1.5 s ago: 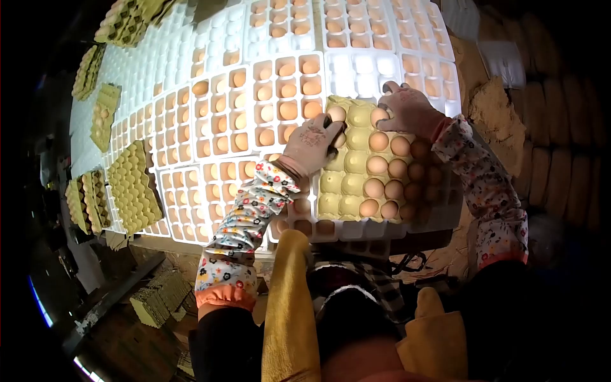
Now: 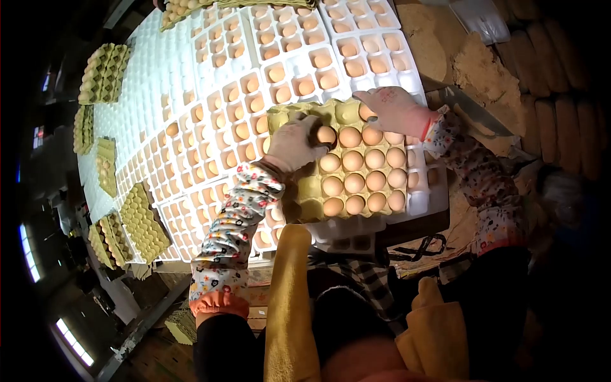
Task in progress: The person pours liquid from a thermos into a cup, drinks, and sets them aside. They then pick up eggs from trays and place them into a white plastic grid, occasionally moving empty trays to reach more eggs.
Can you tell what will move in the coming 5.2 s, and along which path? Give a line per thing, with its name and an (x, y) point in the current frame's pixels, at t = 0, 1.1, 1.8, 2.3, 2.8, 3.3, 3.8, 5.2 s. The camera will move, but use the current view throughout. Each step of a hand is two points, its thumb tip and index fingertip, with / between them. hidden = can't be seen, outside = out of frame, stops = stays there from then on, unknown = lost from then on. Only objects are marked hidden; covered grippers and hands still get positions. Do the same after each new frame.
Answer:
handful of eggs: (368, 111) (392, 119) (421, 133) (452, 150) hidden hidden hidden hidden
handful of eggs: (334, 136) (359, 141) (356, 135) (334, 84) hidden hidden hidden hidden
handful of eggs: hidden hidden hidden hidden hidden hidden (343, 206) (321, 190)
handful of eggs: hidden hidden hidden hidden hidden hidden (375, 192) (358, 189)
left hand: (324, 145)/(318, 120) (351, 148)/(358, 119) (365, 132)/(369, 115) (344, 91)/(340, 78) (428, 214)/(426, 208) (374, 162)/(372, 138) (345, 162)/(352, 147) (319, 199)/(321, 175)
right hand: (370, 121)/(360, 94) (390, 113)/(386, 95) (424, 131)/(417, 119) (441, 151)/(447, 138) (439, 205)/(444, 195) (396, 150)/(395, 129) (377, 194)/(378, 171) (360, 194)/(358, 174)

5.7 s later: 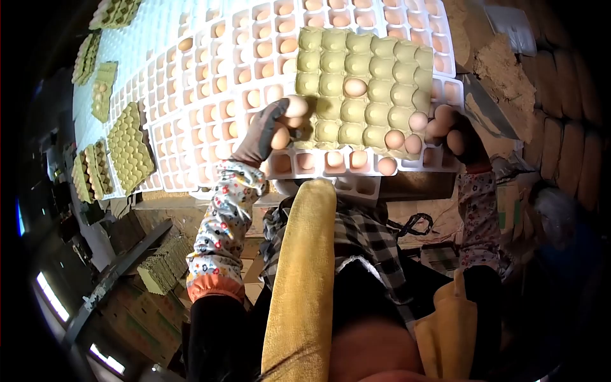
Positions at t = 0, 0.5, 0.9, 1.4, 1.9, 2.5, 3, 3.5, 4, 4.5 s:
green cardboard egg tray: (361, 93) (370, 31) (370, 31) (370, 31) (370, 31) (370, 31) (367, 28) (126, 112) (121, 153) (85, 183)
empty green cardboard egg tray: (130, 147) (130, 147) (130, 147) (130, 147) (130, 147) (130, 147) (130, 147) (130, 147) (130, 147) (93, 178)
handful of eggs: (289, 118) (296, 81) (302, 86) hidden hidden hidden hidden hidden hidden hidden
handful of eggs: (446, 128) (438, 100) (357, 113) hidden hidden hidden hidden hidden hidden hidden
handful of eggs: (404, 141) (404, 141) (404, 141) (404, 141) (459, 73) (381, 91) hidden hidden hidden hidden
brown egg: (355, 87) (355, 87) (355, 87) (355, 87) (360, 17) hidden hidden hidden hidden hidden
left hand: (284, 107)/(293, 108) (307, 96)/(296, 68) (310, 104)/(308, 81) (329, 80)/(329, 56) (357, 16)/(354, 7) (363, 96)/(359, 72) (359, 80)/(356, 44) (168, 151)/(133, 150) (142, 178)/(126, 163) (100, 205)/(89, 198)
right hand: (440, 102)/(431, 95) (435, 86)/(427, 75) (341, 101)/(340, 90) (417, 83)/(427, 68) (450, 66)/(452, 54) (382, 101)/(386, 83) (373, 134)/(385, 112) (357, 150)/(360, 132) (216, 199)/(211, 180) (146, 190)/(140, 174)

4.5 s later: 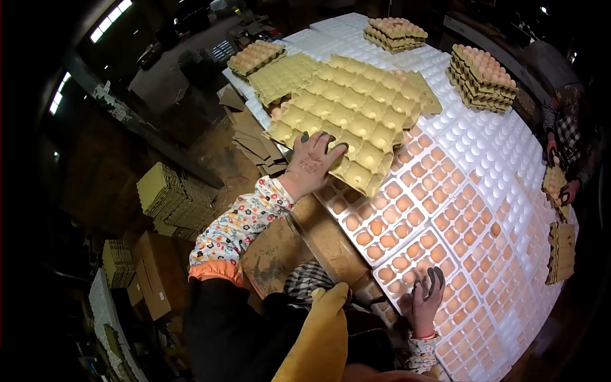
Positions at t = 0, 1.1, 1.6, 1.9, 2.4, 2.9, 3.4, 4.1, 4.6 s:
green cardboard egg tray: (346, 119) (254, 24) (261, 43) (261, 43) (261, 43) (261, 43) (261, 43) hidden hidden
empty green cardboard egg tray: (342, 127) (248, 32) hidden hidden hidden hidden hidden hidden hidden
green cardboard egg tray: (303, 101) (303, 101) (306, 85) (323, 104) (442, 262) (451, 272) (451, 272) (455, 273) (447, 270)
handful of eggs: hidden hidden hidden hidden (433, 310) (439, 322) (450, 313) (464, 352) (482, 379)
left hand: (327, 167)/(343, 145) (258, 45)/(265, 32) (282, 67)/(288, 73) (297, 75)/(307, 81) (428, 220)/(430, 227) (428, 318)/(440, 313) (440, 303)/(448, 294) (455, 297)/(470, 286) (481, 371)/(488, 368)
right hand: (417, 286)/(430, 271) (307, 115)/(322, 114) (307, 94)/(324, 95) (340, 117)/(363, 127) (469, 291)/(473, 284) (429, 330)/(449, 320) (446, 316)/(460, 310) (478, 356)/(477, 344) (484, 380)/(487, 376)

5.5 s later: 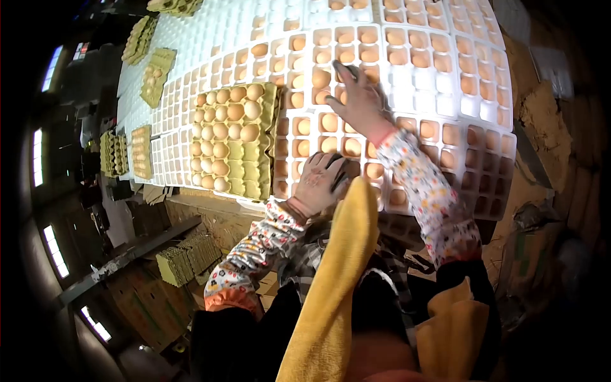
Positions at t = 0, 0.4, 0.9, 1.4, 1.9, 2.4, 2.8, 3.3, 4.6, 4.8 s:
green cardboard egg tray: (234, 139) (234, 139) (232, 141) (232, 137) (232, 137) (232, 137) (232, 137) (232, 137) (214, 142) (207, 143)
handful of eggs: (236, 103) (236, 103) (236, 103) (230, 96) (206, 120) (367, 50) (412, 77) hidden hidden hidden
handful of eggs: (253, 100) (253, 100) (253, 100) (253, 98) (249, 102) (376, 92) (455, 100) hidden hidden hidden
handful of eggs: hidden hidden hidden hidden hidden hidden hidden hidden (198, 98) (182, 106)
left hand: (349, 182)/(348, 158) (243, 187)/(235, 166) (204, 110)/(210, 111) (220, 102)/(225, 81) (183, 108)/(206, 104) (341, 54)/(350, 40) (423, 94)/(415, 69) (420, 105)/(422, 81) (195, 103)/(199, 93) (183, 112)/(189, 100)
right hand: (337, 100)/(343, 71) (379, 86)/(395, 80) (244, 132)/(250, 114) (248, 98)/(250, 79) (237, 115)/(240, 99) (320, 93)/(326, 77) (444, 109)/(454, 94) (471, 91)/(474, 80) (215, 101)/(218, 91) (209, 119)/(209, 98)

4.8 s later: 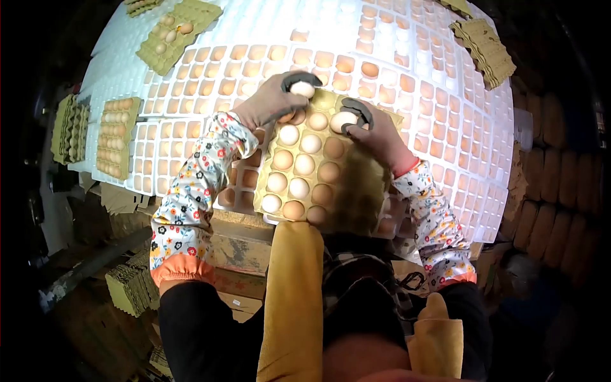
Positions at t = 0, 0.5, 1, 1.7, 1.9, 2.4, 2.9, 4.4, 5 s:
green cardboard egg tray: (325, 160) (327, 157) (295, 155) (295, 155) (295, 155) (327, 161) (326, 163) (333, 160) (333, 160)
handful of eggs: (301, 93) (306, 111) hidden hidden hidden hidden hidden hidden hidden
handful of eggs: (344, 121) (482, 195) (502, 211) (461, 86) hidden hidden hidden hidden hidden
handful of eggs: hidden hidden hidden hidden hidden (301, 120) (285, 117) hidden hidden
left hand: (308, 103)/(314, 89) (311, 121)/(304, 107) (484, 238)/(487, 226) (449, 82)/(445, 71) (443, 82)/(440, 67) (310, 138)/(289, 126) (283, 111)/(282, 103) (399, 23)/(397, 17) (376, 74)/(377, 70)
right hand: (349, 133)/(347, 104) (497, 191)/(490, 181) (508, 203)/(506, 196) (460, 89)/(465, 81) (455, 88)/(456, 81) (395, 147)/(391, 130) (356, 158)/(357, 140) (410, 46)/(402, 35) (404, 111)/(406, 97)

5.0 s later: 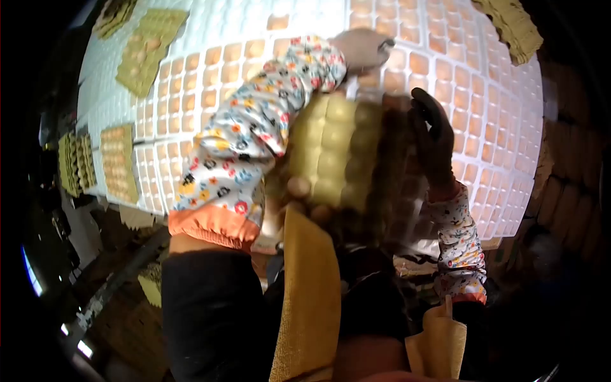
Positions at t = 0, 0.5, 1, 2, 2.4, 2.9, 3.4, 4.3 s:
handful of eggs: hidden (267, 228) (255, 219) (290, 24) (282, 1) hidden hidden hidden
handful of eggs: hidden (313, 231) (315, 238) (326, 48) outside hidden hidden hidden
left hand: (376, 60)/(377, 54) (272, 219)/(273, 197) (259, 231)/(258, 202) (286, 37)/(288, 19) outside outside (284, 248)/(289, 233) outside
right hand: (412, 115)/(414, 95) (316, 228)/(311, 205) (315, 245)/(320, 224) (319, 67)/(333, 41) outside (364, 47)/(363, 37) (348, 195)/(351, 175) (347, 209)/(353, 188)

